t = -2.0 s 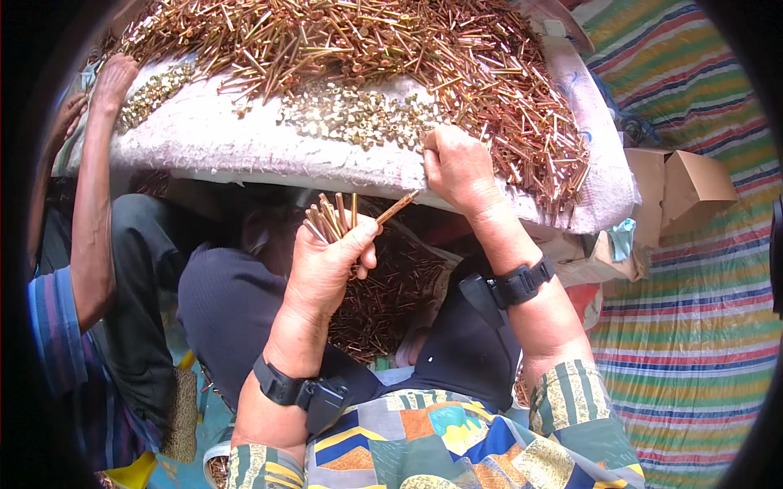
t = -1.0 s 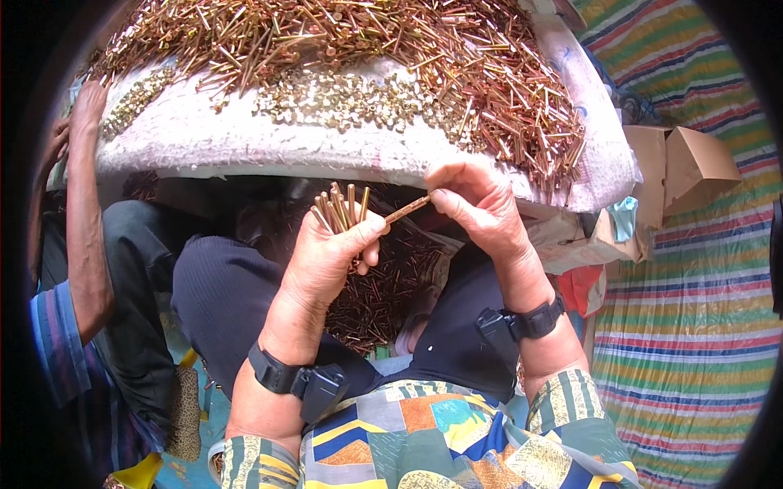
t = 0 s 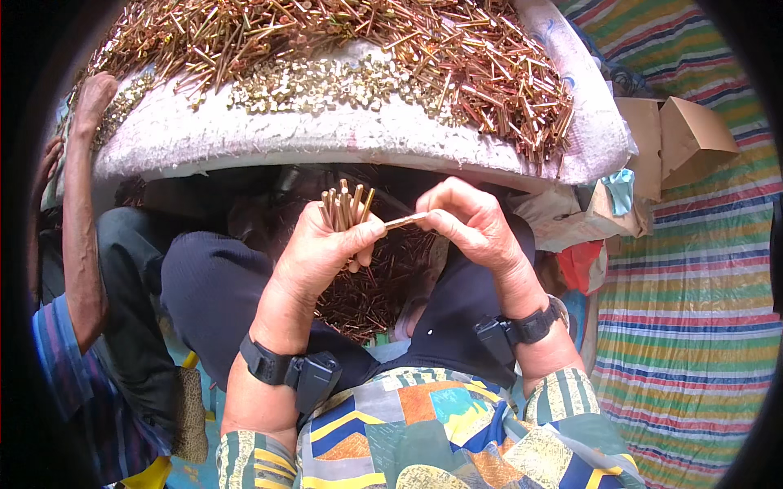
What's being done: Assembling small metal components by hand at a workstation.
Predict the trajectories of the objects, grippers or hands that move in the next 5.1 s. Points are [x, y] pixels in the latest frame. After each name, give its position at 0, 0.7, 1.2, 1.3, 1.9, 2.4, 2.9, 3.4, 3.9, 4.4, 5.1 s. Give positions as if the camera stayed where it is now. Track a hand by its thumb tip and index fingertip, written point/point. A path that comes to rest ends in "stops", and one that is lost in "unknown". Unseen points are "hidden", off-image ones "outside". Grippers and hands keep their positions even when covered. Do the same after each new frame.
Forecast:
bundle of brass bolts: [346, 209] [354, 219] [318, 201] [314, 202] [322, 203] [324, 209] [292, 198] [300, 196] [317, 195] [323, 197] [334, 205]
brass bolt: hidden [373, 209] [374, 177] [371, 177] [381, 185] [374, 214] [348, 188] [359, 188] [375, 193] [378, 200] [385, 217]
copper-colored sleeve: hidden hidden hidden hidden [409, 157] [385, 165] [362, 175] [376, 174] [395, 180] [397, 189] [404, 210]
small brass nut: hidden hidden hidden hidden hidden hidden hidden [399, 160] [415, 166] [417, 178] [428, 204]
left hand: [382, 224]/[378, 234] [395, 232]/[389, 243] [358, 200]/[365, 210] [355, 200]/[362, 210] [363, 207]/[370, 216] [365, 216]/[368, 208] [331, 199]/[340, 198] [340, 197]/[348, 199] [360, 200]/[365, 200] [365, 207]/[366, 209] [373, 221]/[373, 225]
right hand: [433, 198]/[439, 220] [390, 213]/[385, 212] [428, 76]/[420, 68] [424, 77]/[412, 69] [418, 162]/[403, 152] [379, 214]/[371, 207] [377, 108]/[385, 100] [408, 161]/[399, 135] [419, 170]/[424, 141] [417, 169]/[411, 156] [423, 203]/[428, 212]

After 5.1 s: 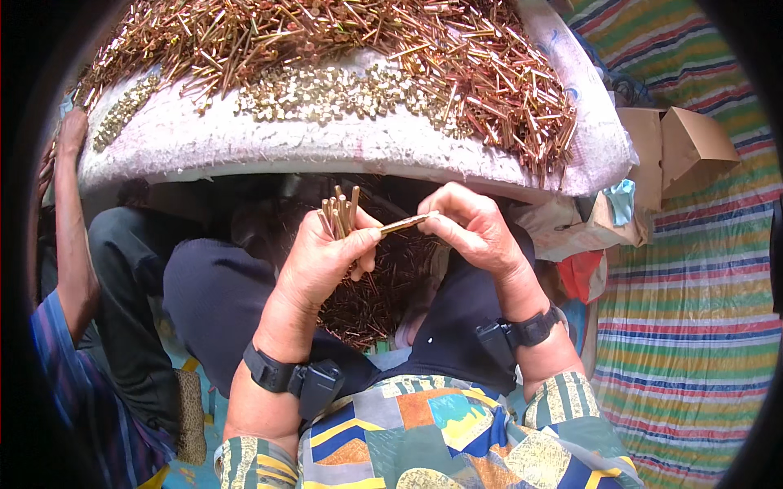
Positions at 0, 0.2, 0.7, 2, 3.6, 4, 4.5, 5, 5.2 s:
bundle of brass bolts: [340, 215] [335, 214] [340, 218] hidden [319, 212] [324, 212] stops
copper-colored sleeve: hidden hidden hidden [492, 136] [393, 193] [401, 196] [399, 192] [406, 193] [406, 198]
right hand: [428, 214]/[433, 223] [436, 203]/[435, 211] [435, 214]/[453, 237] [490, 139]/[498, 132] [467, 161]/[466, 147] [467, 144]/[460, 135] [437, 128]/[436, 129] [434, 188]/[433, 161] [429, 192]/[430, 162]

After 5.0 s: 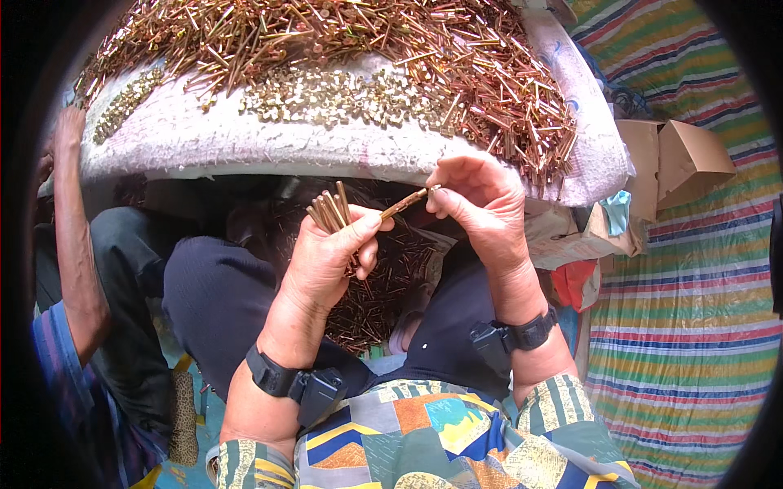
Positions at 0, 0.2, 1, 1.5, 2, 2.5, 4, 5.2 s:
bundle of brass bolts: [330, 213] [331, 214] [346, 222] [344, 221] [353, 227] [367, 237] [346, 218] [327, 211]
brass bolt: [389, 213] [389, 215] [401, 233] [399, 233] hidden hidden hidden hidden
copper-colored sleeve: [410, 199] [410, 204] [417, 229] [419, 227] hidden hidden hidden hidden
small brass nut: [434, 188] [430, 192] [435, 211] [437, 222] hidden hidden hidden hidden
brass bolt: hidden hidden hidden hidden hidden [414, 225] [410, 209] [390, 208]
copper-colored sleeve: hidden hidden hidden hidden hidden hidden [447, 181] [409, 193]
left hand: [377, 215]/[386, 224] [378, 218]/[387, 226] [391, 231]/[394, 243] [390, 233]/[391, 242] [399, 248]/[398, 243] [399, 237]/[416, 244] [388, 221]/[392, 233] [375, 211]/[381, 214]
right hand: [438, 195]/[438, 169] [433, 199]/[434, 169] [431, 215]/[444, 234] [438, 207]/[439, 230] [441, 217]/[461, 244] [430, 207]/[426, 212] [476, 157]/[473, 150] [440, 179]/[436, 164]

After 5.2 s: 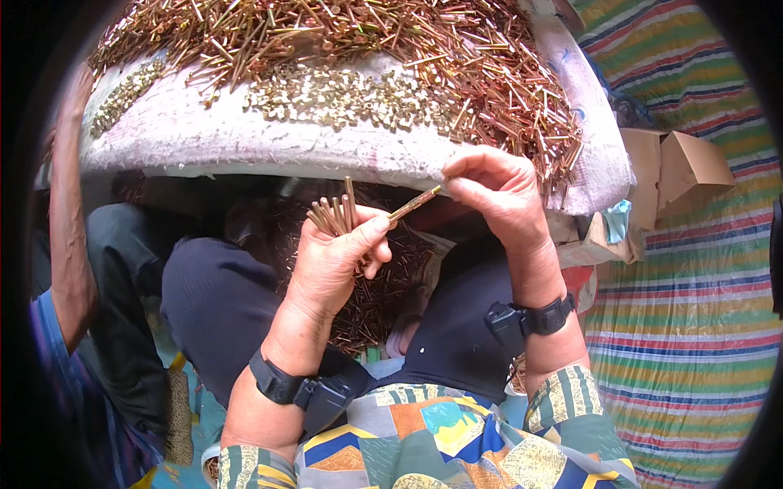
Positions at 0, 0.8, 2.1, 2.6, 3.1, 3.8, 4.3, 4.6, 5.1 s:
bundle of brass bolts: [334, 215] [355, 225] [359, 226] [379, 239] [366, 235] [365, 230] [354, 224] [348, 219] [306, 194]
brass bolt: [399, 214] [413, 232] [415, 240] hidden hidden hidden hidden hidden hidden
copper-colored sleeve: [420, 199] [434, 226] [436, 234] hidden hidden hidden hidden hidden hidden
small brass nut: [444, 187] hidden [456, 230] hidden hidden hidden hidden hidden hidden
brass bolt: hidden hidden hidden [401, 231] [427, 231] [429, 225] [418, 213] [412, 204] [366, 149]
copper-colored sleeve: hidden hidden hidden hidden hidden hidden [495, 142] [492, 127] [422, 159]
left hand: [384, 217]/[390, 220] [401, 231]/[400, 238] [406, 239]/[401, 248] [420, 265]/[418, 260] [408, 238]/[416, 242] [408, 236]/[409, 247] [398, 226]/[402, 238] [392, 219]/[397, 231] [343, 177]/[365, 181]
right hand: [451, 187]/[447, 171] [450, 201]/[470, 225] [458, 216]/[462, 244] [415, 225]/[411, 217] [445, 215]/[440, 216] [485, 154]/[494, 163] [498, 161]/[498, 163] [493, 159]/[491, 161] [441, 196]/[445, 209]

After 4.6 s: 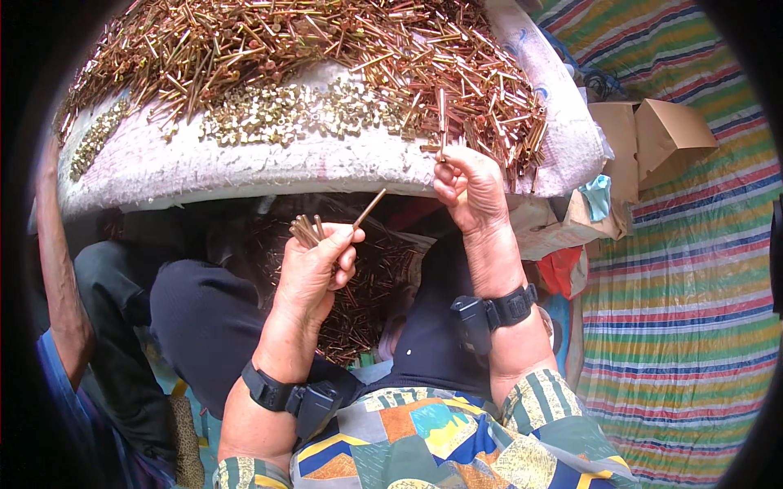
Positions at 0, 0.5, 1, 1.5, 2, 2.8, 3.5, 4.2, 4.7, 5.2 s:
bundle of brass bolts: [308, 232] [263, 214] [216, 196] [288, 117] [315, 250] [286, 239] [277, 236] [294, 238] [290, 243] [297, 246]
brass bolt: [368, 209] [314, 162] [296, 193] [359, 89] [392, 225] [348, 225] [338, 221] [358, 229] stops
copper-colored sleeve: [442, 120] [368, 164] [339, 253] [445, 241] [442, 191] [364, 213] [355, 206] [377, 216] [372, 220] [377, 224]
left hand: [350, 227]/[358, 237] [295, 193]/[317, 193] [251, 165]/[273, 171] [339, 113]/[347, 121] [367, 245]/[374, 254] [329, 230]/[337, 235] [319, 225]/[331, 230] [340, 231]/[348, 236] stops
right hand: [447, 152]/[446, 154] [392, 197]/[398, 210] [349, 270]/[354, 288] [447, 242]/[438, 240] [453, 190]/[457, 166] [431, 140]/[430, 138] [425, 116]/[427, 113] [400, 210]/[393, 198] [392, 214]/[397, 212] [394, 205]/[409, 229]

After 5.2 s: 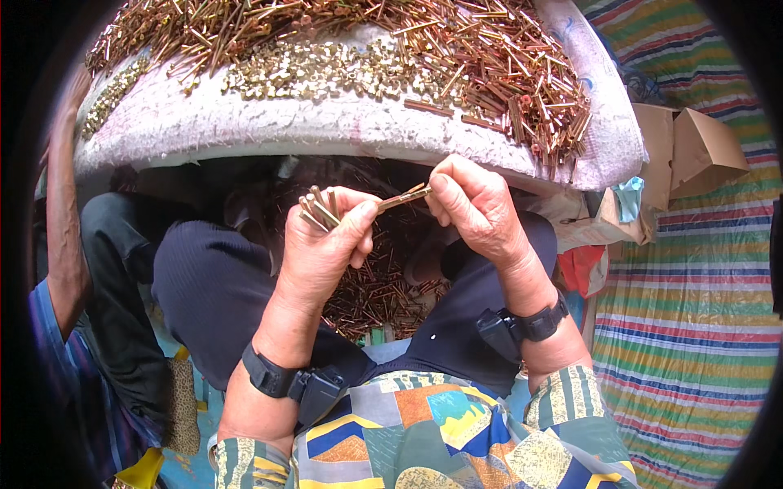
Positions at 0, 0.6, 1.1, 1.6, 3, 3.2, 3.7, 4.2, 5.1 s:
bundle of brass bolts: [321, 210] [326, 217] [327, 217] [325, 216] [322, 214] [334, 217] [374, 217] [381, 224] [406, 225]
brass bolt: [390, 203] [392, 207] [392, 205] [391, 207] [395, 210] [400, 220] hidden hidden hidden
copper-colored sleeve: [412, 194] [415, 198] [416, 196] [417, 199] [420, 202] [422, 216] hidden hidden hidden
brass bolt: hidden hidden hidden hidden hidden hidden hidden [425, 218] [456, 212]
left hand: [373, 204]/[377, 209] [377, 210]/[379, 212] [376, 208]/[381, 210] [378, 210]/[382, 212] [379, 212]/[386, 209] [386, 221]/[388, 216] [402, 246]/[401, 242] [420, 231]/[423, 251] [443, 231]/[444, 238]
right hand: [433, 176]/[446, 204] [438, 188]/[445, 219] [438, 194]/[443, 215] [450, 165]/[451, 204] [438, 193]/[441, 193] [446, 192]/[451, 231] [377, 223]/[394, 206] [440, 202]/[447, 203] [513, 206]/[503, 199]

